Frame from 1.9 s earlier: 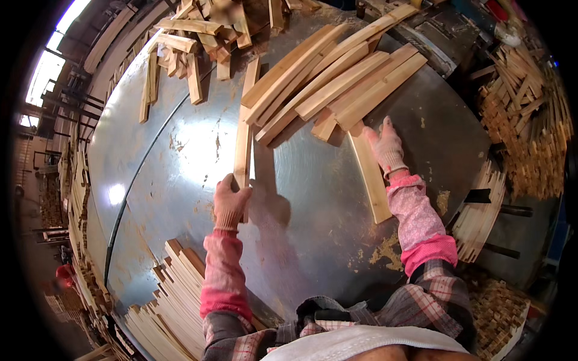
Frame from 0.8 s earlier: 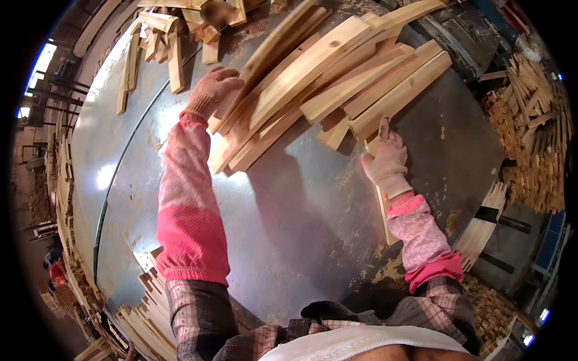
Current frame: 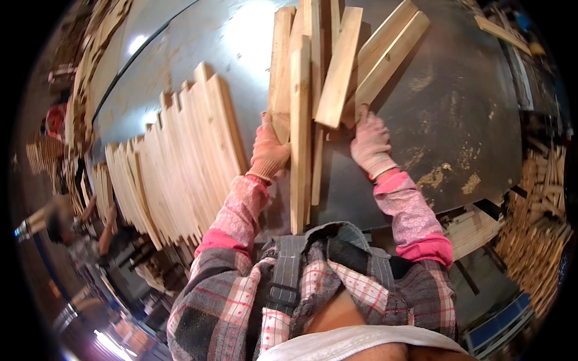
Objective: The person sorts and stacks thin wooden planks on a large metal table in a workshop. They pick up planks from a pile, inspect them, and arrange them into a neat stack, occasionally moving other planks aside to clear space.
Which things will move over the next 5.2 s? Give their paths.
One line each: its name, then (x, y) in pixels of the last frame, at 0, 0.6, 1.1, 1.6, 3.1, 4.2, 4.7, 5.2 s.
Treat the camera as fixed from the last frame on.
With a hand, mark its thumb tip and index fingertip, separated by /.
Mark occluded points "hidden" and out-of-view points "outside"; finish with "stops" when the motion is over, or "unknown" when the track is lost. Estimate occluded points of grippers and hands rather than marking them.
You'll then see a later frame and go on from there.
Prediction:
narrow wooden plank: (282, 68) (272, 103) (254, 143) (234, 150) (149, 157) hidden hidden hidden
long pale wooden plank: (414, 168) (381, 227) (358, 248) (280, 183) (157, 152) (151, 177) stops
bunch of loose wooden planks: (323, 77) (321, 90) stops
short wooden plank: hidden hidden hidden (323, 25) (323, 25) (256, 56) (241, 153) (216, 171)
pair of wooden planks: hidden hidden hidden hidden hidden (309, 156) (268, 158) (229, 176)
row of aligned wooden planks: (179, 162) (179, 162) (179, 162) (179, 162) (136, 185) stops
left hand: (291, 141)/(264, 112) (288, 151)/(286, 152) (272, 192)/(262, 191) (274, 198)/(247, 175) (172, 188)/(161, 178) (250, 110)/(251, 107) (273, 210)/(275, 204) (235, 217)/(246, 205)
right hand: (358, 141)/(367, 107) (395, 207)/(383, 189) (370, 270)/(367, 237) (284, 174)/(284, 151) (170, 186)/(172, 169) (325, 186)/(334, 169) (273, 213)/(303, 177) (247, 205)/(249, 187)

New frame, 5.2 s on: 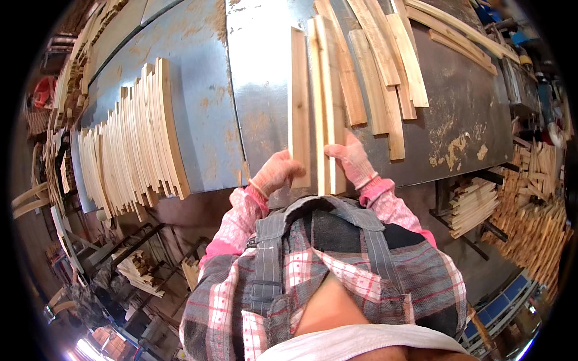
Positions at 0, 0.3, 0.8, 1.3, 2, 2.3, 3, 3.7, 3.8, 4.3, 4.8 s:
short wooden plank: (299, 106) (292, 105) (293, 103) (271, 98) (171, 128) (171, 128) hidden hidden hidden hidden hidden
pair of wooden planks: (327, 106) (306, 109) (300, 102) (276, 96) (182, 130) stops
pale wooden planks: (409, 60) (409, 60) (409, 60) (409, 60) (410, 54) (384, 41) (297, 96) (295, 106) (290, 102) (249, 111) (200, 124)
pair of flat wooden planks: (379, 92) (379, 92) (379, 92) (379, 92) (379, 92) (379, 92) (377, 85) (320, 104) (306, 104) (266, 107) (213, 125)
pair of long wooden planks: hidden hidden hidden hidden (410, 57) (410, 57) (410, 57) (410, 57) (410, 57) (396, 49) (373, 60)
left hand: (302, 166)/(310, 157) (310, 177)/(307, 176) (319, 122)/(291, 102) (301, 118)/(268, 98) (217, 119)/(200, 104) (309, 97)/(297, 76) (306, 104)/(289, 100) (316, 102)/(278, 93) (314, 106)/(271, 94) (238, 107)/(261, 97) (211, 122)/(202, 125)
right hand: (328, 147)/(325, 132) (309, 129)/(311, 124) (334, 113)/(349, 106) (311, 165)/(308, 147) (414, 92)/(418, 92) (381, 69)/(390, 56) (387, 151)/(408, 126) (326, 137)/(331, 114) (313, 154)/(318, 135) (404, 79)/(410, 76) (381, 96)/(376, 98)

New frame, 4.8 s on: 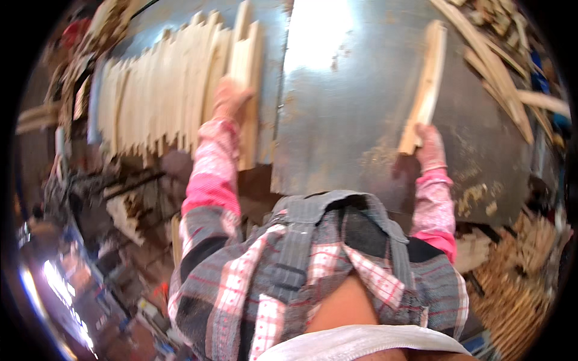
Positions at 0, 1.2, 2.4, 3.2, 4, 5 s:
pale wooden planks: (237, 90) (216, 78) hidden hidden hidden hidden
pair of flat wooden planks: (250, 95) (229, 82) hidden hidden hidden hidden
pair of long wooden planks: (427, 88) (247, 83) (244, 87) stops
long knotty wooden plank: (488, 61) (488, 61) (488, 61) (430, 129) (329, 95) (329, 112)
long pale wooden plank: hidden (476, 47) (476, 47) (476, 47) (476, 47) (337, 112)
knotty wooden plank: hidden (513, 56) (502, 65) (465, 82) stops
left hand: (249, 92)/(238, 91) (245, 105)/(226, 86) (350, 138)/(334, 110) (350, 124)/(336, 103) (346, 120)/(325, 113) (324, 140)/(317, 127)
right hand: (421, 124)/(416, 124) (368, 106)/(374, 98) (472, 35)/(480, 43) (440, 133)/(453, 113) (339, 158)/(346, 144) (334, 182)/(347, 171)

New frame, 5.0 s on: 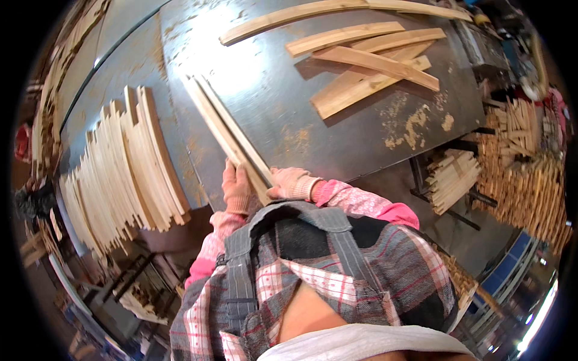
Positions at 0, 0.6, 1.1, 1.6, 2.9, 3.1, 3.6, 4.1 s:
long knotty wooden plank: (224, 140) (229, 137) (217, 137) (161, 155) hidden hidden hidden hidden
long pale wooden plank: (238, 134) (239, 136) (232, 133) (173, 155) hidden hidden hidden hidden
tan wooden plank: (379, 63) (379, 69) (242, 138) (181, 153) hidden hidden hidden hidden
long wooden plank: (294, 14) (294, 14) (294, 14) (294, 14) (387, 54) (465, 115) (470, 162) (468, 180)
yellowish wooden plank: (372, 88) (372, 88) (372, 88) (372, 88) (372, 88) (372, 88) (392, 55) (405, 72)
left hand: (241, 164)/(232, 155) (249, 145)/(211, 140) (245, 132)/(201, 134) (184, 160)/(170, 156) (347, 90)/(343, 73) (351, 86)/(344, 69) (361, 87)/(351, 59) (375, 105)/(362, 87)
right hand: (271, 193)/(280, 177) (408, 80)/(405, 70) (254, 149)/(255, 146) (287, 132)/(288, 119) (366, 116)/(365, 108) (436, 137)/(435, 135) (439, 164)/(437, 166) (437, 172)/(435, 174)

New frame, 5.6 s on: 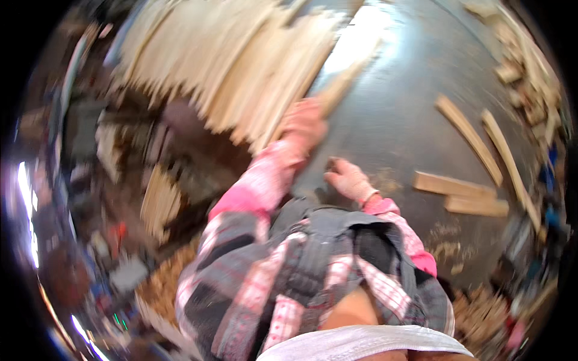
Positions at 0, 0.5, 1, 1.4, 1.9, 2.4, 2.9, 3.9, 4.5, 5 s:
yellowish wooden plank: (336, 90) (341, 56) (341, 56) hidden hidden hidden hidden hidden hidden hidden
reddish wooden plank: (454, 186) (454, 186) (454, 186) (454, 186) (454, 186) (454, 186) (444, 179) (319, 109) (328, 87) hidden
short wooden plank: (476, 207) (491, 204) (488, 204) (488, 210) (486, 218) (479, 214) (464, 186) (326, 115) (379, 110) hidden
knotty wooden plank: (472, 137) (472, 137) (477, 153) (513, 153) (506, 161) (485, 168) (390, 112) (295, 97) hidden hidden
light wooden plank: (506, 155) (506, 155) (506, 155) (515, 168) (507, 174) (488, 162) (381, 111) (284, 95) hidden hidden
left hand: (317, 115)/(317, 104) (390, 100)/(399, 80) (442, 132)/(450, 117) (496, 142)/(502, 135) (485, 163)/(497, 150) (459, 169)/(461, 150) (366, 148)/(355, 118) (323, 134)/(310, 119) (341, 131)/(339, 106) (424, 139)/(428, 120)
right hand: (327, 175)/(331, 159) (460, 181)/(474, 186) (456, 195)/(470, 203) (455, 205)/(469, 214) (458, 215)/(470, 224) (453, 214)/(463, 219) (440, 174)/(455, 191) (324, 126)/(328, 118) (403, 138)/(404, 140) (508, 186)/(504, 188)

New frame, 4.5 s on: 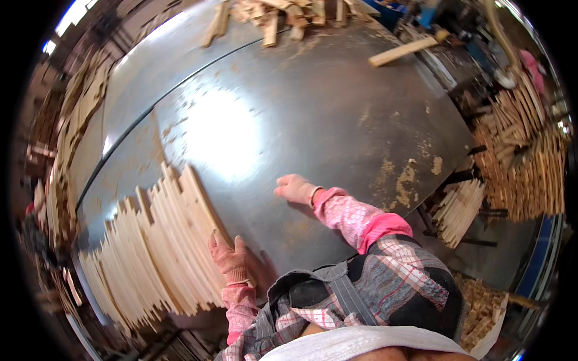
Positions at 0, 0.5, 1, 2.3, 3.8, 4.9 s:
pale wooden slat: (404, 51) (404, 51) (391, 57) (226, 237) (186, 241) hidden
row of aligned wooden planks: (154, 253) (154, 253) (154, 253) (166, 270) (138, 284) (138, 282)
left hand: (240, 239)/(219, 230) (290, 163)/(276, 151) (297, 158)/(281, 148) (182, 278)/(166, 280) (216, 257)/(195, 242) (215, 255)/(200, 240)
right hand: (275, 188)/(279, 186) (384, 76)/(385, 82) (385, 63)/(384, 62) (249, 248)/(249, 236) (203, 231)/(217, 225) (314, 291)/(318, 282)

